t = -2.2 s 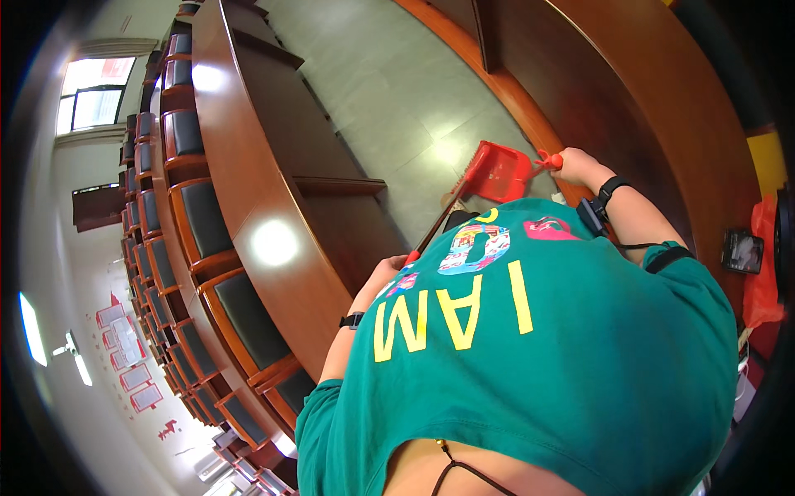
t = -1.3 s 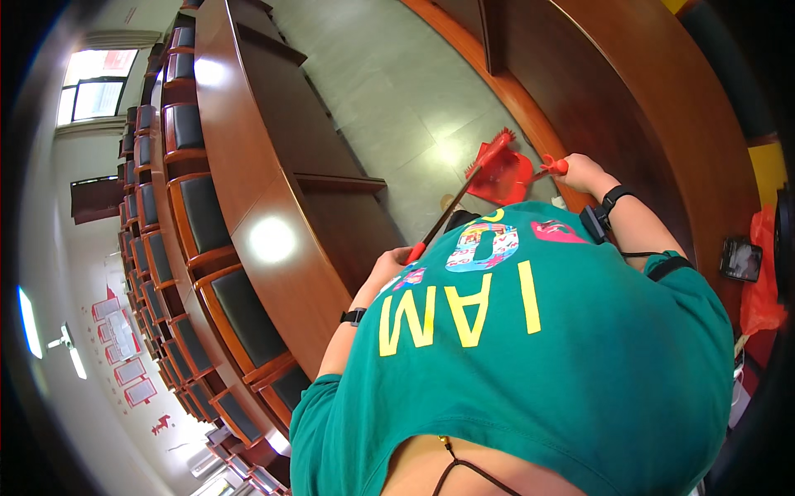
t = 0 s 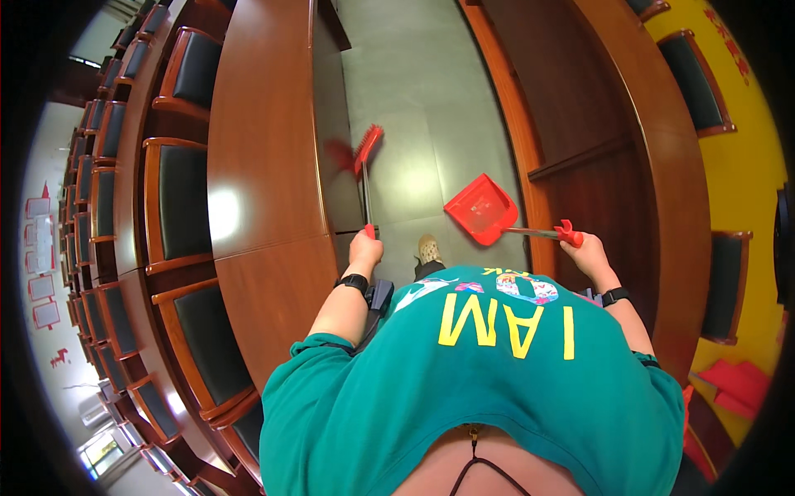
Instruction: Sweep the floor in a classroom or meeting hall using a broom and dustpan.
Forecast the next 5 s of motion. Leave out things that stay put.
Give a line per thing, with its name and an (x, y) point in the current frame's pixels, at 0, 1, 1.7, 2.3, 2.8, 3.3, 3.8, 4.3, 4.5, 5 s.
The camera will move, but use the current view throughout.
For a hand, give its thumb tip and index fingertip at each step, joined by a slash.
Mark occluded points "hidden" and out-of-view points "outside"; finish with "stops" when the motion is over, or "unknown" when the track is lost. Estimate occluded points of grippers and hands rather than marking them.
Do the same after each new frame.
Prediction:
red broom with metal handle: (366, 190) (373, 155) (407, 199) (401, 152) (395, 129) (377, 86) (347, 76) (362, 60) (345, 67) (339, 76)
red long-handled dustpan: (484, 211) (436, 89) (457, 91) (460, 92) (470, 86) (470, 83) (440, 70) (415, 63) (410, 61) (401, 50)
left hand: (372, 241)/(371, 236) (388, 203)/(383, 199) (420, 234)/(415, 239) (398, 191)/(399, 197) (402, 175)/(397, 175) (370, 122)/(368, 123) (344, 105)/(345, 107) (346, 95)/(348, 95) (339, 106)/(340, 103) (336, 110)/(338, 111)
right hand: (564, 244)/(567, 239) (500, 75)/(501, 73) (512, 83)/(514, 82) (514, 81)/(513, 80) (515, 84)/(517, 83) (517, 90)/(521, 91) (497, 82)/(504, 86) (483, 60)/(489, 61) (475, 52)/(481, 53) (457, 31)/(463, 31)

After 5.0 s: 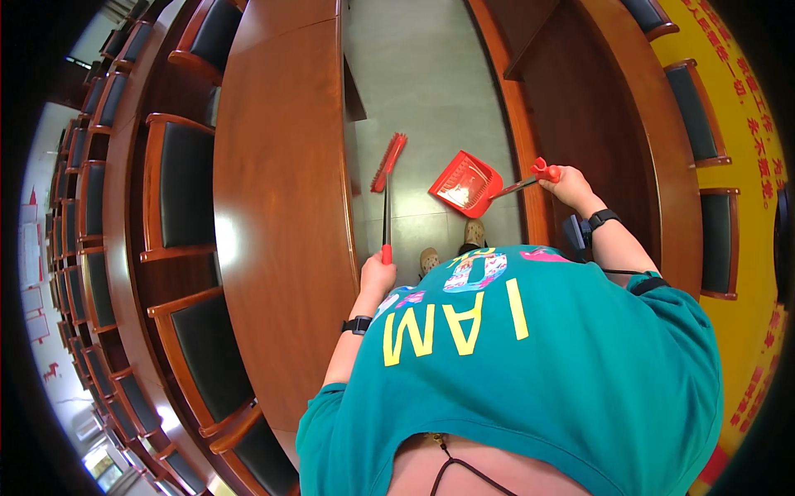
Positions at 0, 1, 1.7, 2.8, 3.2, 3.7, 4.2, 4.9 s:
red broom with metal handle: (386, 206) (445, 156) (387, 94) (374, 72) (394, 68) (383, 64) (401, 56) (409, 66)
red long-handled dustpan: (468, 186) (499, 157) (471, 104) (435, 62) (442, 55) (447, 52) stops
left hand: (388, 263)/(387, 256) (421, 207)/(416, 199) (384, 137)/(379, 133) (366, 103)/(364, 103) (370, 100)/(365, 97) (377, 92)/(373, 91) (380, 91)/(377, 85) (395, 93)/(385, 96)
right hand: (542, 184)/(546, 179) (545, 152)/(547, 149) (527, 113)/(531, 114) (483, 61)/(488, 59) (487, 60)/(492, 62) stops

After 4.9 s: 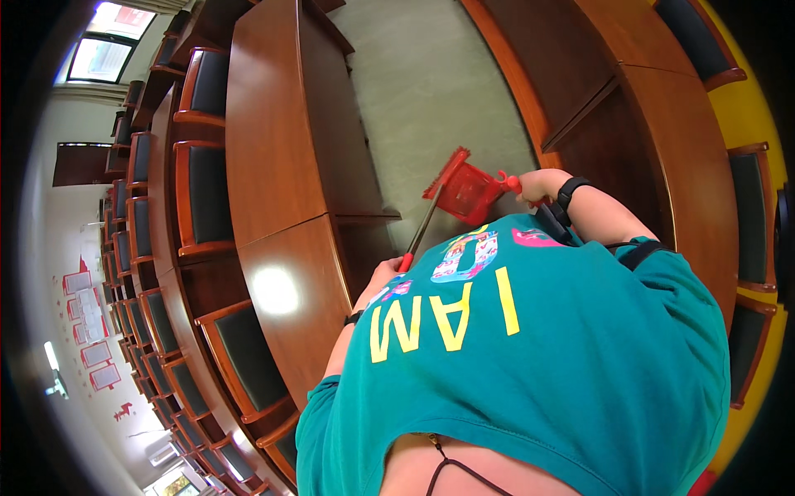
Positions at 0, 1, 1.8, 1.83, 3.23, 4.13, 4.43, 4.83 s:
red broom with metal handle: (426, 217) (433, 198) (475, 114) (476, 117) (446, 154) (390, 95) (393, 86) (411, 96)
red long-handled dustpan: (470, 195) (508, 177) (527, 163) (526, 163) (526, 167) (464, 113) (459, 94) (468, 87)
left hand: (415, 272)/(407, 259) (416, 251)/(409, 237) (429, 145)/(436, 140) (428, 146)/(436, 141) (387, 174)/(399, 162) (368, 144)/(370, 139) (374, 128)/(376, 127) (380, 136)/(384, 135)
right hand: (519, 203)/(526, 201) (567, 200)/(569, 192) (577, 217)/(586, 214) (577, 219)/(585, 216) (573, 224)/(580, 220) (546, 137)/(548, 129) (527, 109)/(531, 103) (525, 97)/(529, 91)

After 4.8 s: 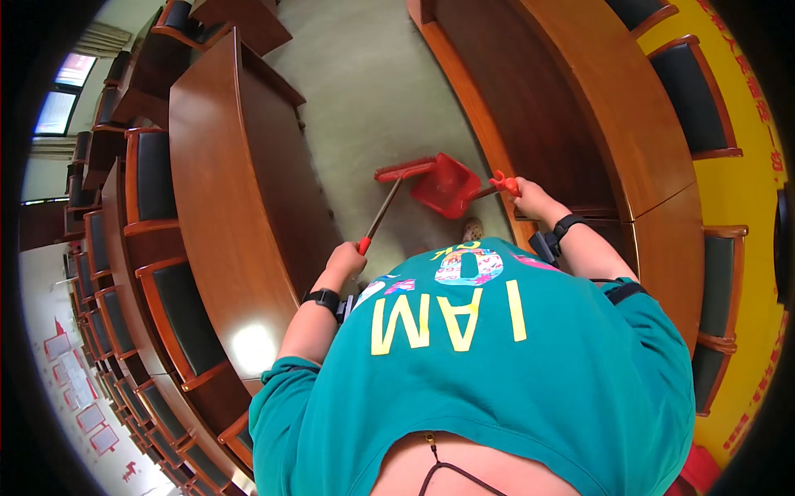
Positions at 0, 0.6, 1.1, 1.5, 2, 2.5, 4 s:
red broom with metal handle: (386, 203) (385, 183) (393, 236) (356, 269) (376, 240) (360, 180) (314, 82)
red long-handled dustpan: (448, 187) (448, 183) (448, 185) (445, 191) (450, 188) (451, 167) (398, 57)
left hand: (360, 258)/(362, 252) (371, 243)/(372, 235) (373, 311)/(368, 297) (373, 331)/(367, 323) (373, 300)/(373, 291) (358, 249)/(355, 240) (302, 127)/(302, 124)
right hand: (511, 199)/(514, 190) (516, 197)/(521, 188) (517, 197)/(516, 186) (517, 196)/(515, 185) (518, 195)/(518, 188) (507, 169)/(509, 160) (452, 62)/(458, 60)

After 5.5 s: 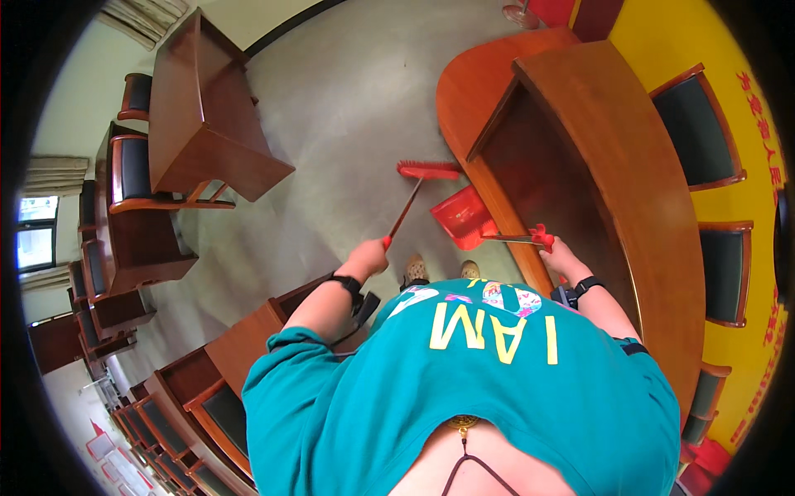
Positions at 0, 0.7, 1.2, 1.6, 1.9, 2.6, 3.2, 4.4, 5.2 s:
red broom with metal handle: (407, 205) (379, 243) (343, 272) (373, 255) (359, 236) (360, 244) (317, 225) (370, 248) (372, 250)
red long-handled dustpan: (466, 218) (468, 226) (463, 231) (458, 231) (454, 230) (441, 236) (432, 223) (441, 216) (438, 218)
left hand: (380, 259)/(384, 250) (364, 303)/(363, 289) (358, 310)/(357, 311) (374, 305)/(373, 298) (360, 294)/(358, 285) (360, 299)/(359, 293) (331, 269)/(332, 264) (358, 317)/(355, 300) (362, 313)/(363, 300)
right hand: (540, 252)/(546, 242) (534, 250)/(537, 238) (541, 252)/(538, 239) (549, 255)/(545, 242) (542, 253)/(542, 244) (539, 254)/(539, 245) (525, 235)/(526, 225) stops

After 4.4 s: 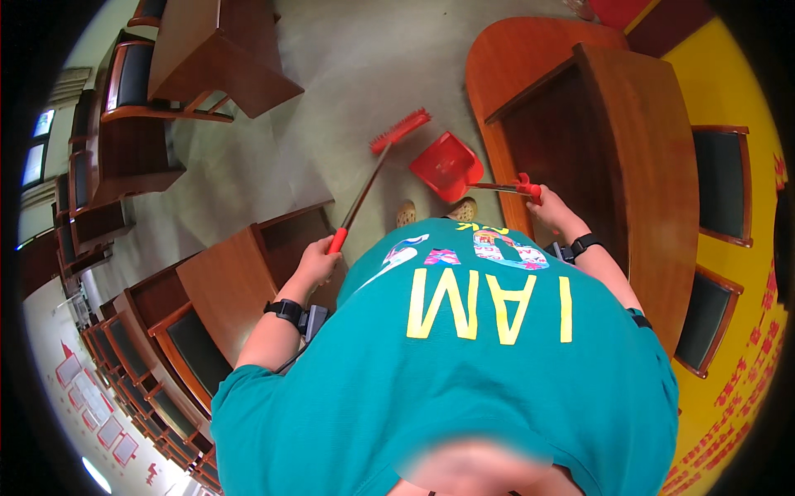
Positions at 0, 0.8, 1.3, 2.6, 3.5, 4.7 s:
red broom with metal handle: (366, 185) (369, 188) (390, 177) (377, 193) (322, 183) (320, 119)
red long-handled dustpan: (448, 169) (444, 170) (443, 171) (440, 171) (423, 166) (377, 71)
left hand: (339, 256)/(339, 237) (345, 252)/(347, 238) (370, 224)/(371, 218) (352, 240)/(354, 229) (320, 230)/(322, 228) (327, 188)/(317, 176)
right hand: (528, 205)/(535, 198) (527, 208)/(533, 202) (526, 212)/(533, 206) (528, 208)/(535, 202) (517, 186)/(522, 177) (444, 54)/(448, 47)

